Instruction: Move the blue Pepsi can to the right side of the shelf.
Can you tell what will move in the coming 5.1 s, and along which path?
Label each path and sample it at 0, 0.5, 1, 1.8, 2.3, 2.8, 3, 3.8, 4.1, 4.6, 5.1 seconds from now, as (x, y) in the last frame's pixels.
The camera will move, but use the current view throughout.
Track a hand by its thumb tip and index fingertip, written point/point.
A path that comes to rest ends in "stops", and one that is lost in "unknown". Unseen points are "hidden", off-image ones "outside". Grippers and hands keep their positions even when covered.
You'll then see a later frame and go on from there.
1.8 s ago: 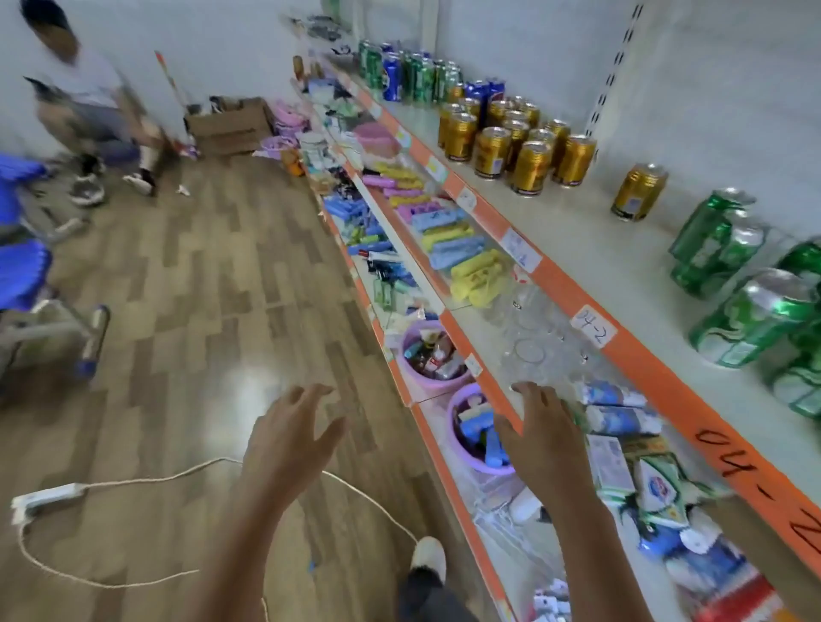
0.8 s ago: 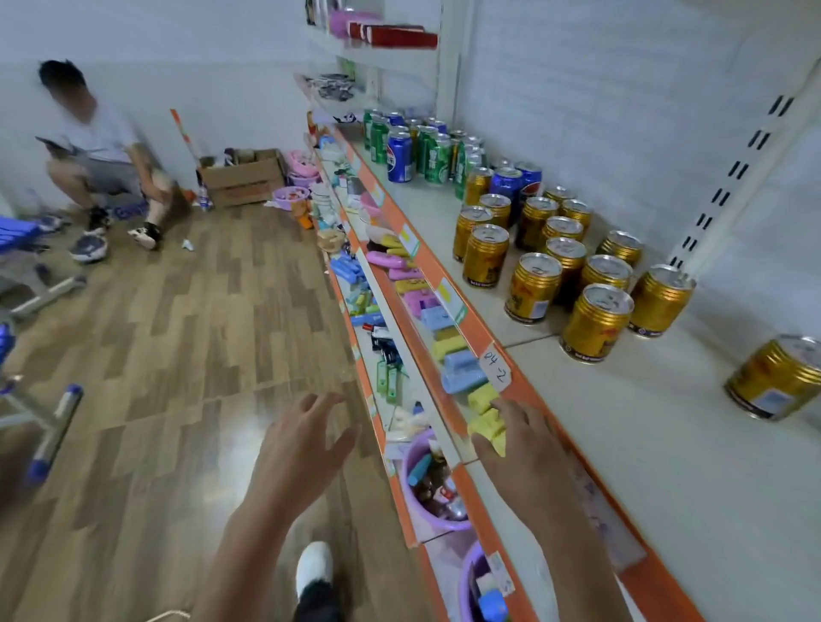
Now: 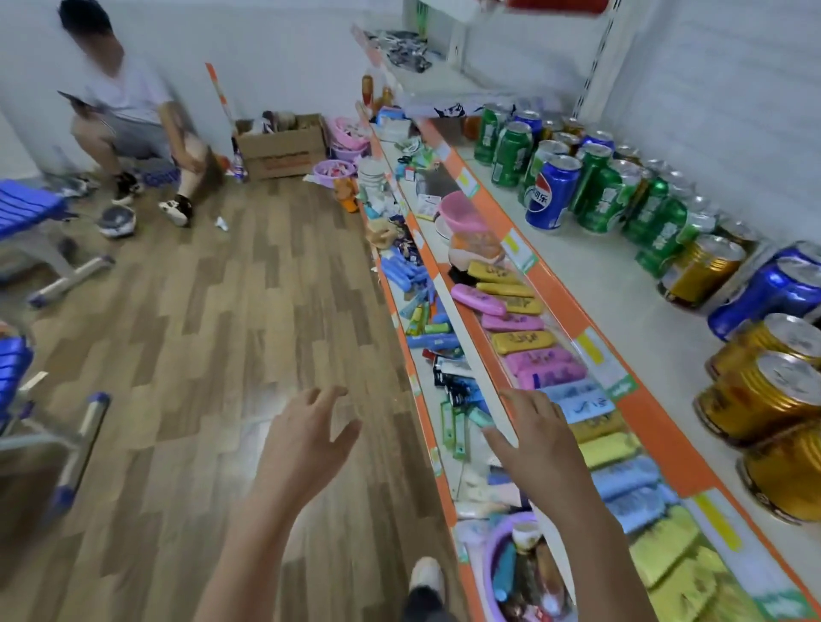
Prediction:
blue Pepsi can: (552, 192) (552, 192) (551, 193) (564, 203) (581, 230) (544, 531) outside hidden hidden hidden hidden
blue Pepsi can: (597, 145) (597, 145) (597, 145) (589, 149) (610, 69) (578, 359) (591, 537) hidden hidden hidden hidden
left hand: (361, 413)/(348, 382) (432, 233)/(427, 211) (519, 144)/(524, 129) (591, 158)/(626, 138) (626, 76)/(657, 28) (569, 398)/(645, 359) (571, 574)/(671, 577) unknown
right hand: (483, 416)/(497, 380) (530, 228)/(546, 209) (529, 177)/(577, 163) (546, 190)/(592, 178) (563, 213)/(616, 208) (534, 476)/(598, 534) outside unknown

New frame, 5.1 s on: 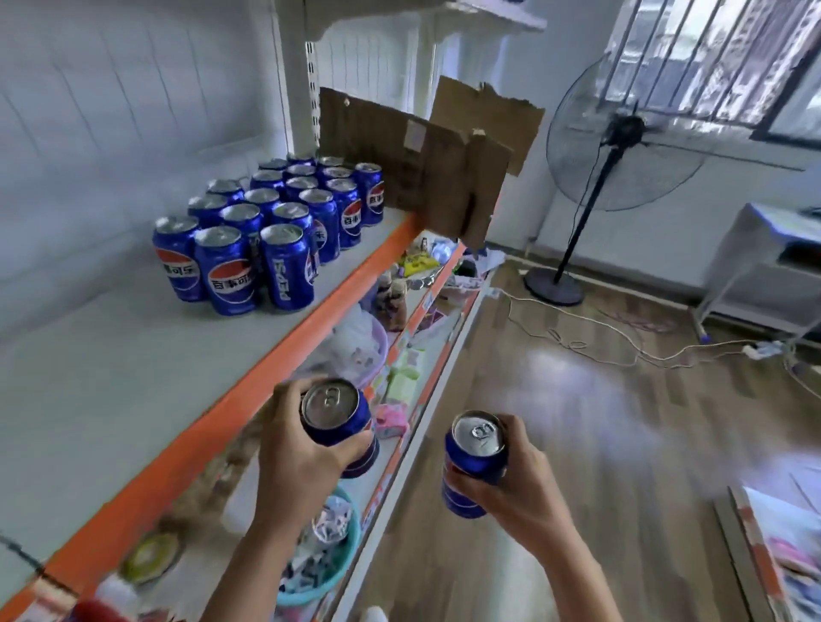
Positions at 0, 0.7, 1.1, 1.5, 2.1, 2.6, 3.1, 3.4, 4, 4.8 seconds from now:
blue Pepsi can: (473, 464) (411, 217) (380, 201) (378, 206) (378, 206) hidden hidden hidden hidden hidden
blue Pepsi can: (340, 427) (351, 228) (357, 219) (352, 230) stops
left hand: (376, 439)/(336, 385) (371, 234)/(340, 200) (376, 220)/(344, 188) (366, 248)/(322, 213) (331, 377)/(302, 379) outside unknown
right hand: (448, 479)/(474, 431) (396, 227)/(413, 195) (368, 211)/(373, 180) (390, 224)/(389, 199) (372, 326)/(348, 314) (298, 469)/(256, 456) outside unknown

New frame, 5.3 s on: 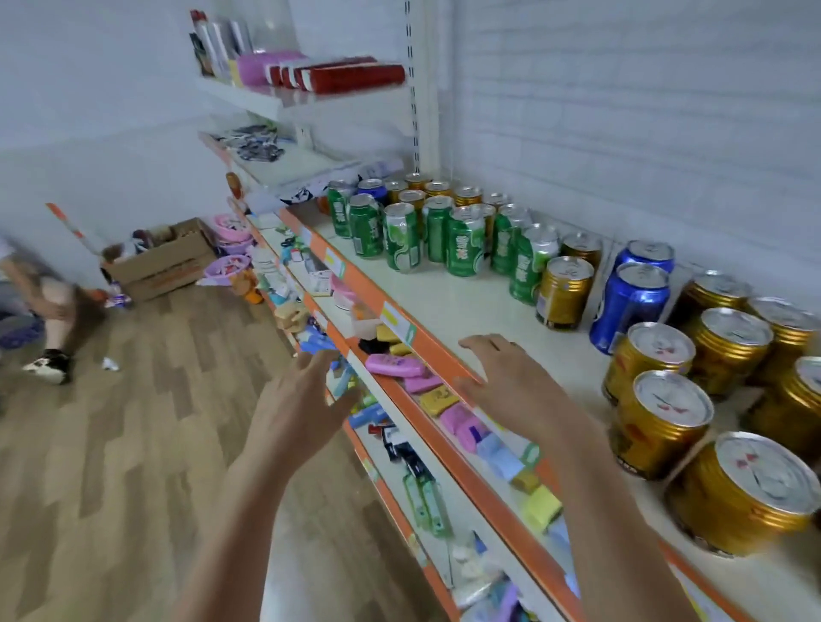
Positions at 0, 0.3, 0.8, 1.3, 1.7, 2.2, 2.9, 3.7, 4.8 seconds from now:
blue Pepsi can: (629, 308) (629, 308) (629, 308) (618, 312) (616, 302) (722, 253) hidden hidden hidden
blue Pepsi can: (641, 267) (641, 267) (641, 267) (636, 282) (642, 284) (672, 200) hidden hidden hidden
left hand: (359, 381)/(341, 350) (423, 290)/(410, 263) (527, 222)/(532, 197) (651, 281)/(671, 251) (654, 279)/(671, 253) (707, 220)/(715, 143) unknown
right hand: (454, 372)/(457, 336) (494, 290)/(502, 256) (604, 249)/(645, 227) (608, 297)/(687, 271) (601, 291)/(682, 263) (680, 247)/outside unknown

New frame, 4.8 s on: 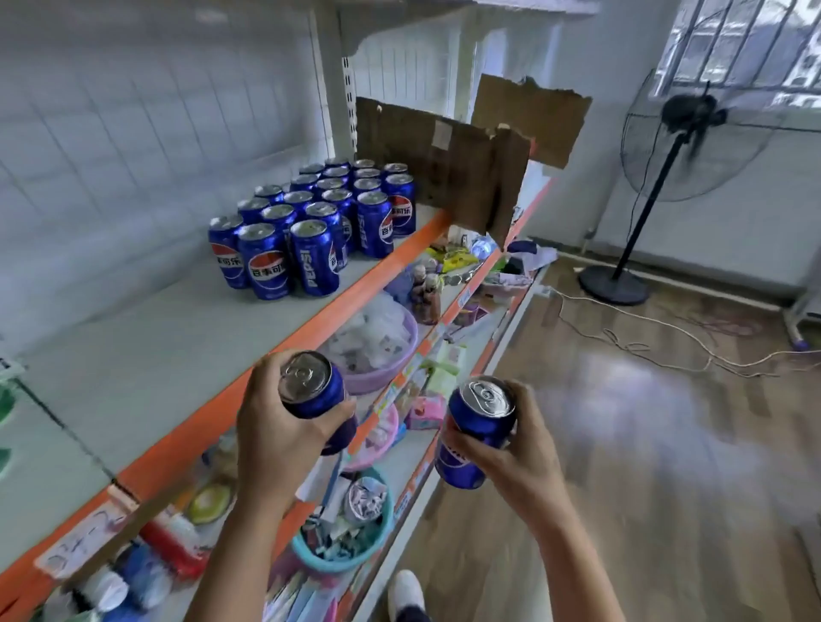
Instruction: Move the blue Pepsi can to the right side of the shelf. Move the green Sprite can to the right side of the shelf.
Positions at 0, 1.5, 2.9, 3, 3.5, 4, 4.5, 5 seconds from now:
blue Pepsi can: (473, 432) (353, 239) stops
blue Pepsi can: (317, 403) (277, 279) stops
left hand: (354, 406)/(313, 361) (300, 290)/(260, 282) outside outside unknown
right hand: (446, 440)/(476, 388) (365, 253)/(372, 245) outside outside outside unknown

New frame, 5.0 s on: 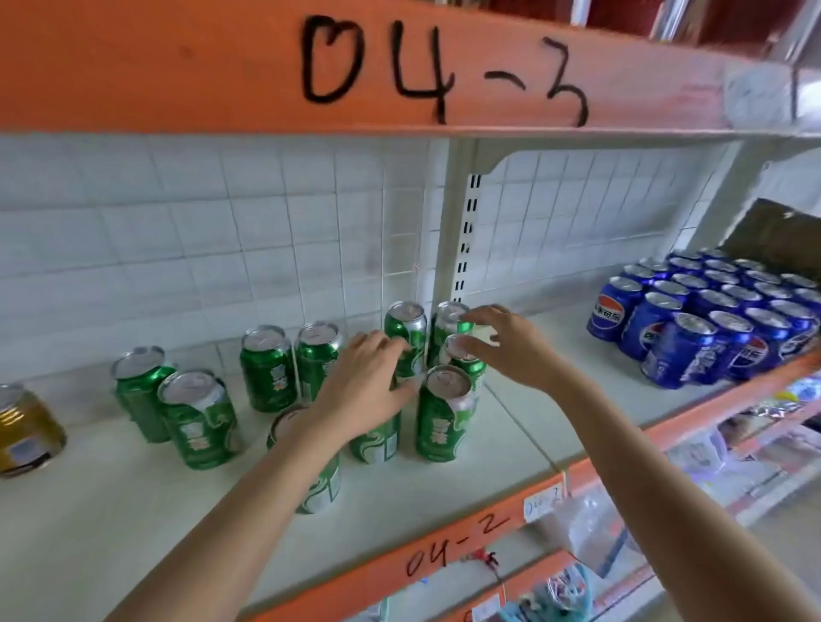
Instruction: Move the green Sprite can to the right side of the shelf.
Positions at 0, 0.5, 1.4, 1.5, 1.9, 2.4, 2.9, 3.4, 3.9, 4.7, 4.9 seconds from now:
green Sprite can: (405, 339) (411, 334) (462, 328) (463, 329) (460, 314) stops
green Sprite can: (448, 331) (443, 327) (493, 326) (494, 325) (499, 310) stops
green Sprite can: (464, 365) (464, 365) (464, 365) (464, 365) (464, 365) (485, 374) (504, 348) (506, 333) stops
green Sprite can: (444, 413) (444, 413) (444, 413) (444, 413) (444, 413) (454, 408) (461, 352) stops
green Sprite can: (376, 423) (376, 423) (376, 423) (376, 423) (376, 423) (376, 423) (376, 423) (376, 423) (389, 415) (547, 366) (545, 366)
green Sprite can: (305, 462) (305, 462) (305, 462) (305, 462) (305, 462) (305, 462) (305, 462) (305, 462) (313, 455) (500, 376) (499, 376)
left hand: (424, 373)/(413, 332) (434, 322)/(405, 302) (481, 320)/(455, 298) (481, 320)/(452, 296) (475, 347)/(445, 335) (486, 408)/(439, 372) (487, 350)/(445, 327) (413, 375)/(390, 346) (351, 455)/(283, 435) (525, 390)/(468, 350) (505, 401)/(475, 370)
right hand: (454, 340)/(456, 316) (432, 333)/(444, 310) (492, 332)/(492, 294) (492, 333)/(494, 292) (480, 351)/(460, 305) (475, 390)/(480, 334) (489, 352)/(506, 313) (469, 368)/(467, 338) (378, 444)/(393, 401) (529, 387)/(548, 362) (552, 392)/(566, 382)

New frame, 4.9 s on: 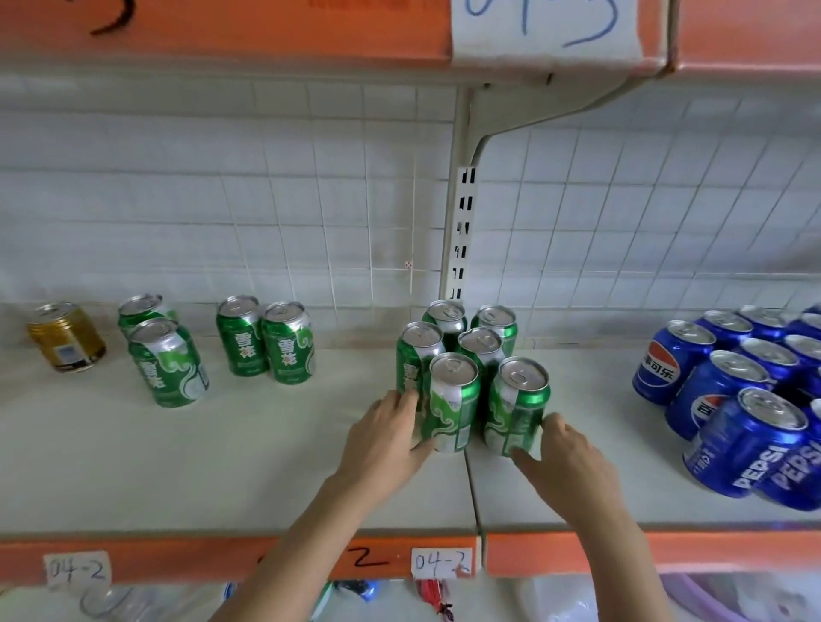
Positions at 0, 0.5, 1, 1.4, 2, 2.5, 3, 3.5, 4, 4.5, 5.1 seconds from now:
green Sprite can: (168, 363) (168, 363) (176, 367) (324, 379) (379, 383) stops
green Sprite can: (289, 342) (289, 342) (286, 348) (379, 340) (393, 331) stops
green Sprite can: (146, 322) (146, 322) (146, 322) (146, 322) (146, 322) (146, 322) (149, 335) (131, 401) (253, 438) (407, 439) (408, 440)
green Sprite can: (242, 335) (242, 335) (242, 335) (242, 335) (242, 335) (242, 335) (240, 335) (204, 414) (343, 448) (503, 457) (489, 454)
left hand: (442, 430)/(423, 387) (227, 379)/(215, 355) (202, 356)/(183, 322) (347, 373)/(339, 331) (401, 382)/(381, 327) (204, 400)/(197, 377) (177, 341)/(141, 322) (164, 410)/(134, 372) (287, 465)/(263, 401) (439, 461)/(406, 402) (259, 559)/(251, 526)
right hand: (511, 439)/(539, 433) (303, 376)/(317, 349) (262, 344)/(293, 308) (347, 337)/(379, 305) (382, 311)/(390, 289) (250, 377)/(263, 340) (212, 353)/(263, 324) (184, 443)/(228, 395) (328, 466)/(378, 421) (475, 467)/(520, 437) (357, 566)/(366, 527)

